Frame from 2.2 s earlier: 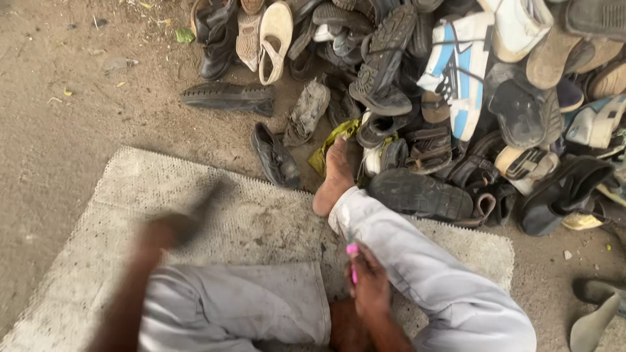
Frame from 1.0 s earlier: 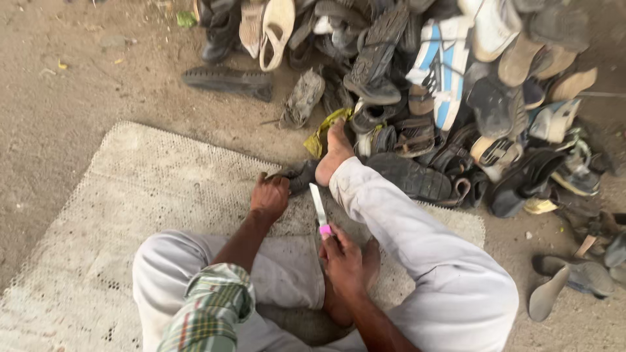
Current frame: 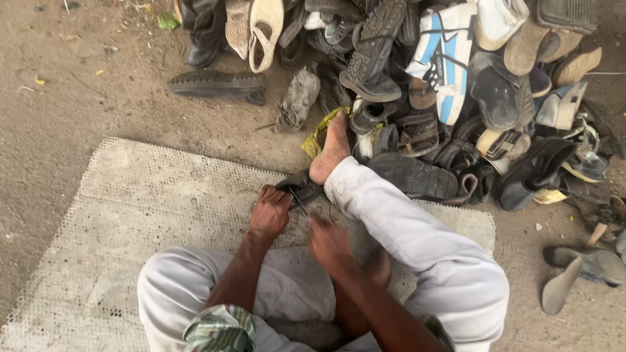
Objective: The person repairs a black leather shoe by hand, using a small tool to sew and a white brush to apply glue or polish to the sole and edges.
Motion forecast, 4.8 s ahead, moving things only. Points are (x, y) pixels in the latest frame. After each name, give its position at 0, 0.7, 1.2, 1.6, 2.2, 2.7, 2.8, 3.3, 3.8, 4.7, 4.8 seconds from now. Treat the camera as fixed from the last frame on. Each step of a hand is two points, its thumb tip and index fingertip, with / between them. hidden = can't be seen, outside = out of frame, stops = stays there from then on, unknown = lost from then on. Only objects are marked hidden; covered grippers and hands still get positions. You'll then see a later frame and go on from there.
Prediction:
knife with pink handle: (305, 212) (302, 212) (299, 218) (305, 237) (311, 248) (326, 255) (330, 253) (340, 221) (340, 221) (322, 234) (323, 233)
black leather shoe: (295, 191) (298, 187) (301, 193) (310, 201) (319, 210) (324, 203) (325, 203) (307, 178) stops
left hand: (287, 203)/(289, 201) (288, 198)/(289, 195) (296, 201)/(295, 201) (309, 211)/(309, 210) (311, 206)/(314, 206) (318, 238)/(321, 235) (323, 238)/(328, 234) (334, 208)/(337, 202) (333, 195)/(330, 190) (312, 174)/(315, 176) (322, 193)/(322, 190)
right hand: (310, 224)/(311, 212) (306, 220)/(306, 216) (299, 226)/(295, 231) (305, 242)/(301, 251) (308, 255)/(302, 256) (326, 259)/(321, 260) (332, 258)/(327, 260) (341, 228)/(340, 229) (340, 227)/(339, 225) (321, 240)/(322, 235) (322, 239)/(321, 237)

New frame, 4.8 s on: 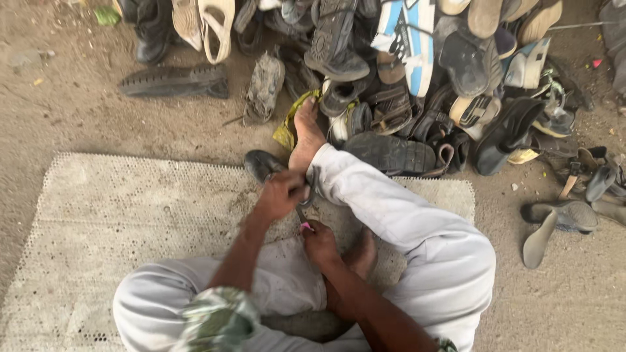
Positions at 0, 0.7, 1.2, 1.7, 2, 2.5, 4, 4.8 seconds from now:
knife with pink handle: (304, 222) (304, 200) (302, 215) (293, 223) (294, 256) (292, 234) (283, 241) (294, 207)
black leather shoe: (276, 173) (279, 206) (276, 206) (275, 206) (273, 203) (266, 189) (273, 191) (260, 196)
left hand: (297, 183)/(297, 180) (293, 192)/(291, 186) (285, 185)/(279, 183) (282, 185)/(276, 187) (277, 182)/(274, 187) (279, 194)/(262, 188) (257, 170)/(250, 175) (255, 186)/(247, 183)
right hand: (304, 228)/(303, 226) (306, 205)/(306, 203) (302, 221)/(302, 221) (294, 231)/(294, 232) (298, 262)/(299, 264) (292, 238)/(295, 239) (281, 248)/(281, 252) (299, 218)/(300, 209)

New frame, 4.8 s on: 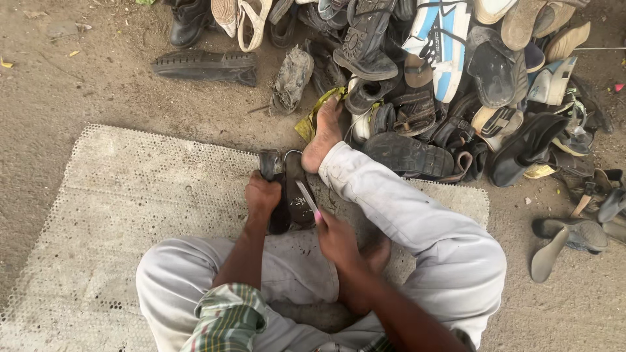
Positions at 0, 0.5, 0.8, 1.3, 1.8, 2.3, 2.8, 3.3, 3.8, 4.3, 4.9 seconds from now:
knife with pink handle: (313, 207) (307, 209) (304, 211) (306, 223) (334, 235) (327, 202) (320, 207) (315, 213) (328, 206) (338, 191) (301, 215)
black leather shoe: (278, 193) (278, 193) (278, 197) (266, 197) (227, 192) (282, 183) (291, 192) (229, 178) (612, 174) stops
dark sole with white markings: (299, 189) (299, 189) (299, 189) (299, 189) (299, 189) (299, 189) (299, 189) (299, 189) (298, 176) (227, 160) hidden
left hand: (273, 183)/(264, 179) (276, 179)/(269, 183) (272, 177)/(266, 184) (261, 185)/(256, 193) (214, 181)/(208, 188) (292, 182)/(277, 181) (311, 192)/(286, 188) (245, 187)/(238, 189) (318, 186)/(302, 175) (199, 179)/(204, 176) (264, 114)/(262, 121)
right hand: (317, 218)/(318, 209) (296, 194)/(291, 184) (307, 222)/(304, 208) (310, 234)/(305, 223) (338, 246)/(333, 229) (334, 214)/(331, 203) (324, 212)/(318, 206) (325, 226)/(322, 225) (333, 213)/(332, 204) (340, 199)/(337, 189) (307, 222)/(305, 213)

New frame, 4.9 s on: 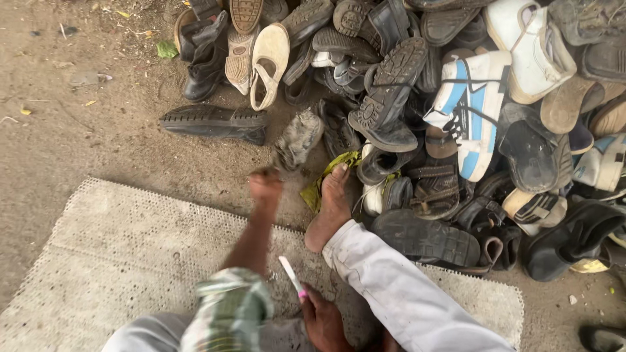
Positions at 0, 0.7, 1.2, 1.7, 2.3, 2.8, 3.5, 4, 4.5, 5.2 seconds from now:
knife with pink handle: (298, 286) (342, 269) (305, 307) (318, 288) (301, 277) (296, 291) (289, 313) (291, 323) (285, 322) (288, 293)
dusty grey shoe: (298, 142) (269, 239) (266, 260) (270, 268) (271, 283) stops
left hand: (271, 168)/(269, 175) (286, 245)/(270, 215) (285, 266)/(281, 238) (289, 271)/(281, 238) (277, 252)/(266, 254) (274, 249)/(263, 251) (273, 245)/(263, 246) (276, 245)/(267, 247) (294, 266)/(273, 253) (274, 265)/(259, 247)
right hand: (304, 297)/(303, 284) (340, 281)/(341, 265) (308, 327)/(308, 299) (320, 298)/(319, 288) (306, 285)/(304, 277) (300, 295)/(300, 288) (288, 321)/(289, 307) (292, 329)/(292, 319) (288, 333)/(289, 314) (289, 299)/(287, 295)

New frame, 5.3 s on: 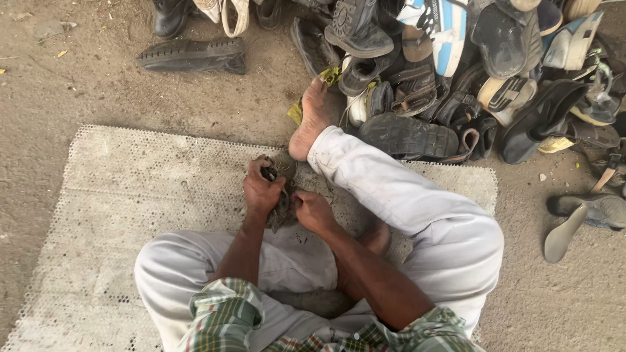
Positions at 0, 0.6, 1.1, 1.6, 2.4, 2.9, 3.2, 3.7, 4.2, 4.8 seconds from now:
knife with pink handle: (293, 198) (296, 237) (287, 229) (294, 223) (305, 214) (305, 230) (303, 210) (300, 212) (293, 200) (300, 170)
dusty grey shoe: (278, 192) (273, 196) (271, 181) (282, 171) (286, 174) (294, 180) (295, 175) (291, 173) (282, 177) (282, 183)
left hand: (281, 178)/(265, 165) (275, 176)/(265, 166) (289, 189)/(263, 164) (294, 175)/(279, 171) (289, 166)/(282, 177) (290, 167)/(286, 169) (289, 167)/(284, 178) (275, 170)/(278, 167) (266, 179)/(249, 169) (272, 166)/(255, 165)
right hand: (297, 203)/(294, 202) (297, 238)/(296, 227) (292, 239)/(288, 227) (307, 216)/(305, 213) (307, 217)/(305, 211) (304, 230)/(303, 225) (302, 218)/(301, 213) (302, 220)/(300, 216) (299, 218)/(297, 199) (304, 178)/(302, 168)

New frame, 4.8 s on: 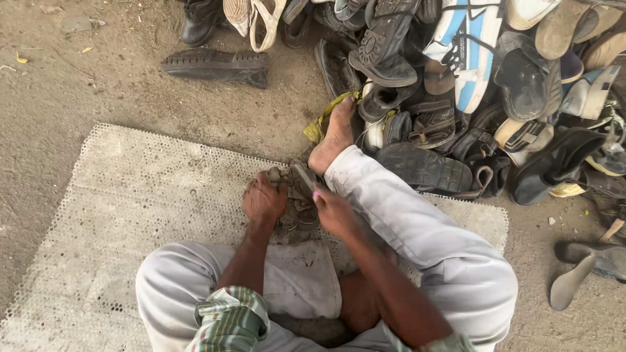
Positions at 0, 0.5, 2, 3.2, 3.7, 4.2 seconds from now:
knife with pink handle: (312, 190) (306, 195) hidden (324, 199) (353, 194) (372, 179)
dusty grey shoe: (291, 200) (287, 197) (256, 234) (300, 198) (349, 196) (349, 196)
left hand: (283, 183)/(266, 180) (280, 185)/(265, 182) (231, 215)/(222, 215) (323, 204)/(295, 178) (261, 149)/(257, 155) (311, 181)/(275, 172)
right hand: (315, 199)/(313, 188) (312, 207)/(305, 193) (324, 259)/(320, 248) (329, 207)/(324, 196) (354, 202)/(350, 188) (373, 194)/(372, 180)

